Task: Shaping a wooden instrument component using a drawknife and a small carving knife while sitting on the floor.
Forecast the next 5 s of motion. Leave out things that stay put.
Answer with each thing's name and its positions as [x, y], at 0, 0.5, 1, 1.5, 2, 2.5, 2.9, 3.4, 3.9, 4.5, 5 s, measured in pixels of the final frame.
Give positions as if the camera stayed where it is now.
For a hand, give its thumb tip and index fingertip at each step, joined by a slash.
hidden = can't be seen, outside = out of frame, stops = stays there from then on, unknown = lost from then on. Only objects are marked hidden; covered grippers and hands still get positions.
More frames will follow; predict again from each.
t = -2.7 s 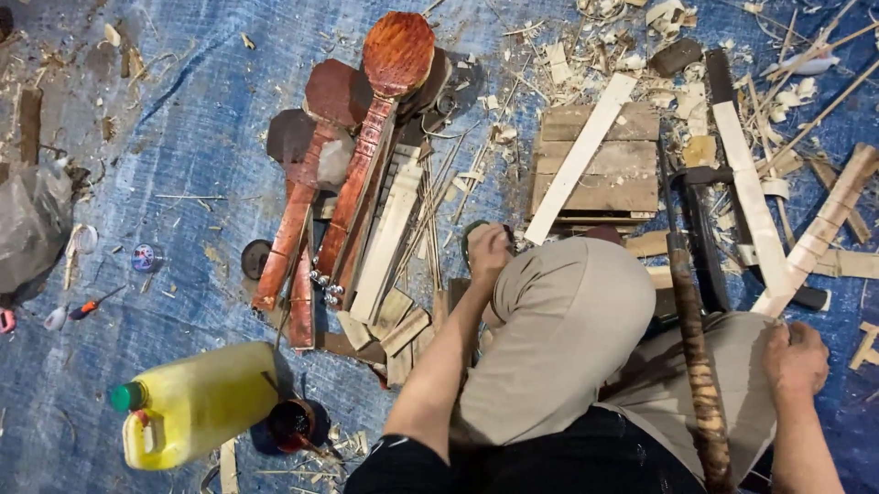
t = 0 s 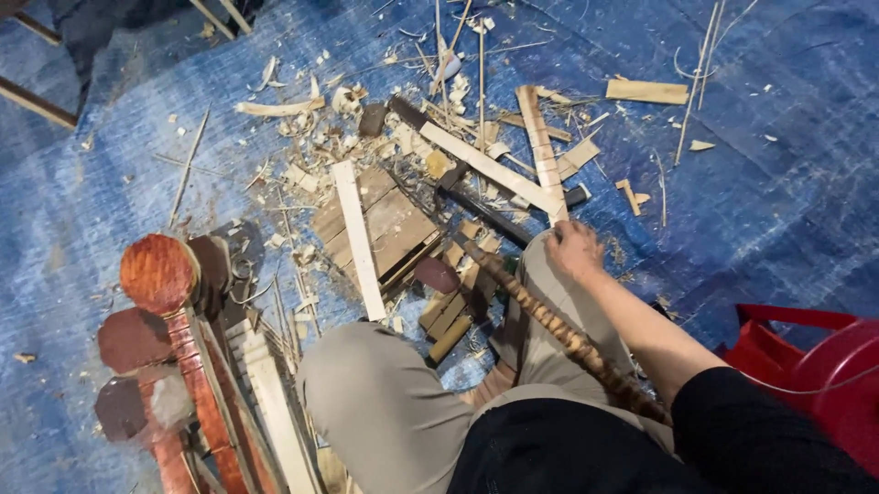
pale flat wooden slat: [358, 240] [358, 240] [358, 240] [358, 240] [358, 240] [358, 240] [358, 240] [358, 240] [358, 240] [355, 241] [292, 201]
dark red sandpaper piece: [437, 274] [437, 274] [437, 274] [437, 274] [437, 274] [437, 274] [437, 274] [437, 274] [437, 274] [423, 297] [421, 287]
carving knife with long mottled handle: [552, 324] [552, 324] [552, 324] [552, 324] [552, 324] [552, 324] [552, 324] [511, 282] [544, 290] stops
right hand: [551, 236]/[557, 225] [553, 241]/[559, 229] [548, 235]/[557, 225] [536, 234]/[546, 226] [539, 225]/[544, 224] [525, 224]/[531, 219] [522, 218]/[523, 214] [479, 259]/[472, 249] [437, 279]/[444, 271] [426, 294]/[433, 285] [433, 287]/[432, 287]

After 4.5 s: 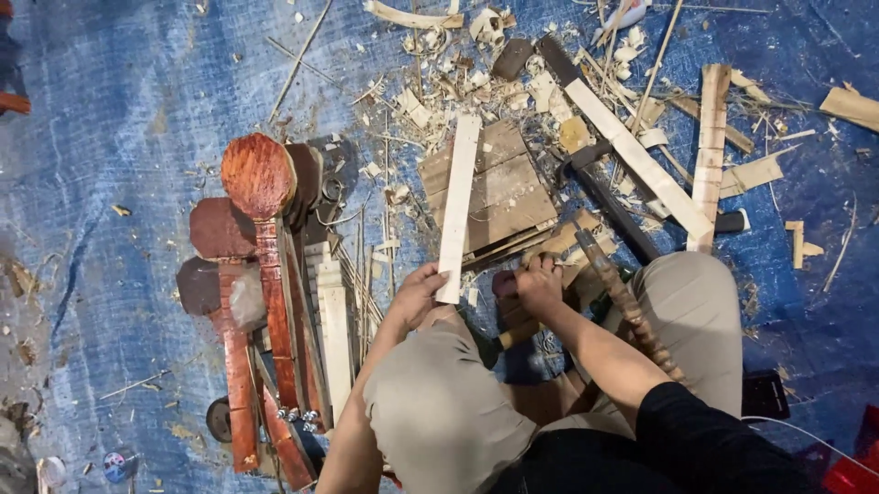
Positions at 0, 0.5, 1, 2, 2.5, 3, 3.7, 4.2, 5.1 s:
pale flat wooden slat: [459, 209] [417, 157] [585, 175] [568, 196] [564, 202] [549, 201] [570, 184] [602, 178] [580, 154]
dark red sandpaper piece: [507, 284] [512, 278] [618, 231] [652, 132] [684, 117] [675, 121] [722, 61] [663, 163] [670, 195]
left hand: [448, 271]/[452, 267] [399, 236]/[390, 216] [493, 216]/[517, 220] [486, 225]/[507, 239] [482, 233]/[492, 249] [472, 236]/[488, 242] [472, 258]/[481, 228] [487, 276]/[495, 234] [498, 250]/[476, 212]
right hand: [511, 282]/[520, 274] [524, 280]/[521, 279] [613, 242]/[583, 210] [630, 157]/[614, 116] [696, 159]/[652, 103] [682, 148]/[634, 121] [717, 113]/[708, 79] [696, 120]/[664, 120] [661, 192]/[663, 171]

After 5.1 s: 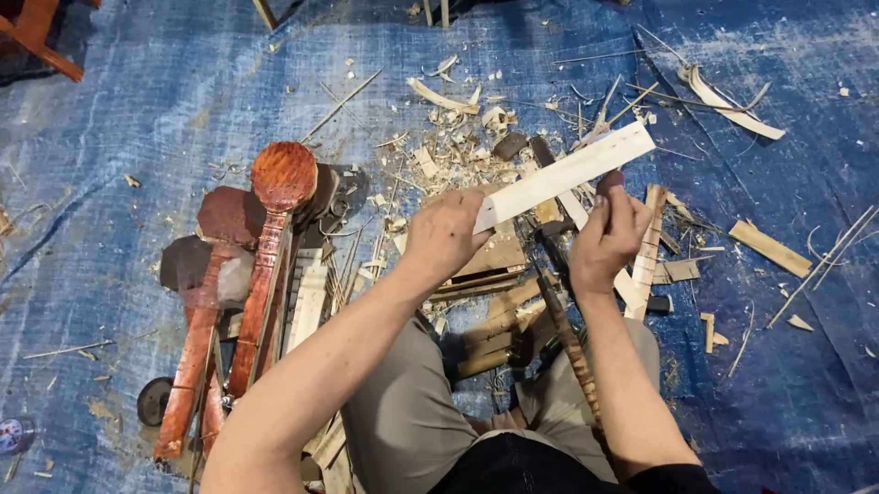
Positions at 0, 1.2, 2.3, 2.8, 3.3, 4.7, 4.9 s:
pale flat wooden slat: [552, 181] [530, 191] [520, 214] [524, 200] [520, 175] [527, 191] [517, 202]
dark red sandpaper piece: [608, 185] [491, 205] [535, 186] [543, 196] hidden [493, 211] [584, 172]
left hand: [485, 234]/[475, 199] [475, 239]/[463, 207] [468, 242]/[465, 213] [468, 242]/[461, 210] [473, 237]/[456, 197] [471, 240]/[460, 214] [468, 246]/[457, 215]
right hand: [603, 196]/[605, 181] [501, 224]/[493, 198] [530, 206]/[515, 191] [548, 210]/[525, 197] [531, 231]/[516, 209] [506, 226]/[479, 213] [579, 196]/[570, 163]

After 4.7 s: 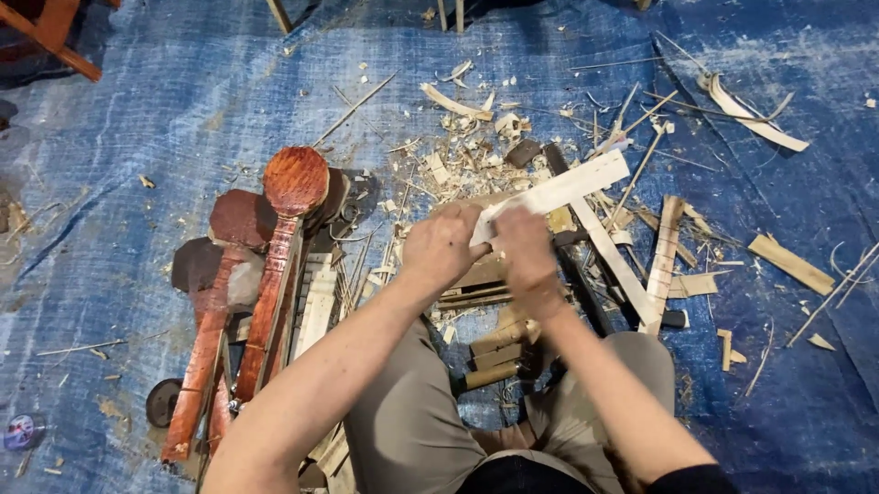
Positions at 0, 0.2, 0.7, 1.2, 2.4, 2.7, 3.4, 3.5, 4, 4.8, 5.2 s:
pale flat wooden slat: [538, 199] [527, 209] [525, 213] [531, 203] [550, 214] [545, 217] [544, 216] [549, 216] [604, 218] [530, 214] [522, 228]
dark red sandpaper piece: [503, 218] [597, 180] [597, 180] [562, 187] [551, 253] [545, 254] [556, 251] [560, 250] [616, 252] [573, 189] [601, 180]
left hand: [479, 246]/[469, 220] [477, 252]/[466, 221] [477, 253]/[467, 220] [479, 253]/[471, 216] [507, 221]/[512, 204] [509, 221]/[510, 215] [497, 202]/[497, 200] [498, 198]/[497, 197] [439, 193]/[441, 182] [486, 253]/[498, 228] [482, 268]/[475, 232]
right hand: [516, 233]/[488, 220] [592, 204]/[583, 171] [588, 206]/[579, 174] [555, 206]/[547, 187] [561, 225]/[565, 213] [553, 229]/[559, 214] [568, 221]/[574, 212] [573, 219]/[578, 212] [630, 226]/[641, 219] [574, 210]/[553, 201] [592, 198]/[581, 178]

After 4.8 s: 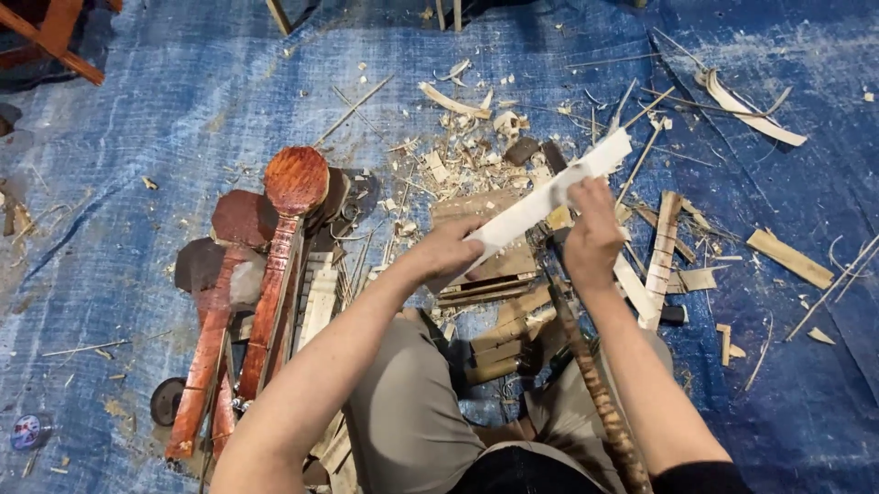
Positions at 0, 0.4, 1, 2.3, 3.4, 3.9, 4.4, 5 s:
pale flat wooden slat: [529, 210] [520, 223] [520, 218] [459, 253] [450, 240] [453, 241] [448, 237] [443, 218]
dark red sandpaper piece: [570, 184] [598, 174] [557, 190] [476, 251] [452, 233] [443, 225] [450, 241] [497, 266]
left hand: [486, 250]/[497, 225] [482, 264]/[474, 229] [475, 265]/[469, 233] [441, 271]/[443, 250] [443, 226]/[438, 213] [435, 229]/[445, 224] [429, 222]/[434, 215] [419, 196]/[423, 197]
right hand: [571, 205]/[551, 196] [590, 192]/[578, 173] [551, 212]/[539, 189] [498, 266]/[486, 246] [463, 263]/[453, 227] [456, 265]/[450, 226] [456, 264]/[450, 263] [501, 275]/[506, 259]

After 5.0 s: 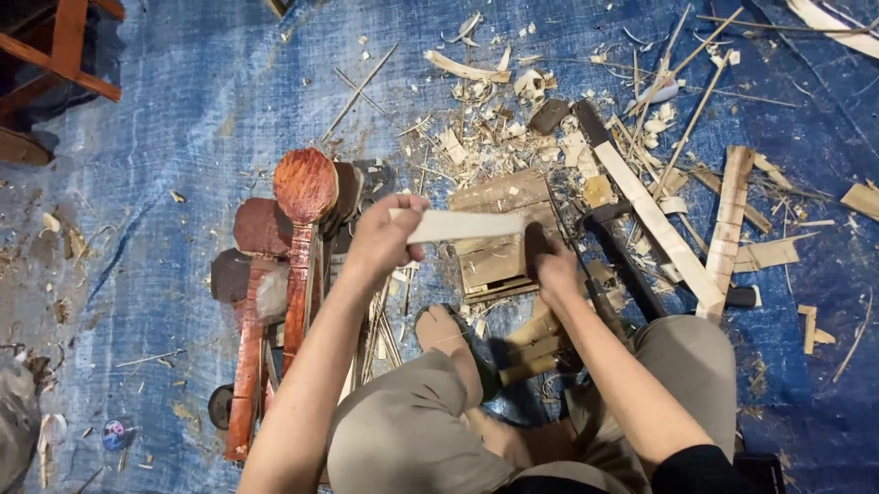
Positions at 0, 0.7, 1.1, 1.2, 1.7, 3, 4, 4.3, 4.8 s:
pale flat wooden slat: [450, 225] [455, 167] [447, 172] [443, 170] [445, 172] [433, 178] [439, 173] [436, 163] [426, 169]
dark red sandpaper piece: [536, 244] [466, 157] [483, 171] [455, 163] [474, 168] [503, 179] [478, 177] [506, 188] [457, 180]
left hand: [418, 206]/[426, 204] [423, 135]/[440, 154] [399, 143]/[424, 169] [400, 140]/[424, 168] [403, 140]/[423, 170] [396, 167]/[411, 171] [399, 159]/[415, 167] [413, 136]/[405, 112] [381, 147]/[392, 145]
right hand: [541, 255]/[545, 235] [481, 202]/[471, 166] [487, 216]/[481, 173] [473, 213]/[460, 171] [478, 217]/[468, 174] [503, 219]/[496, 181] [486, 218]/[474, 179] [512, 226]/[505, 192] [471, 222]/[462, 180]

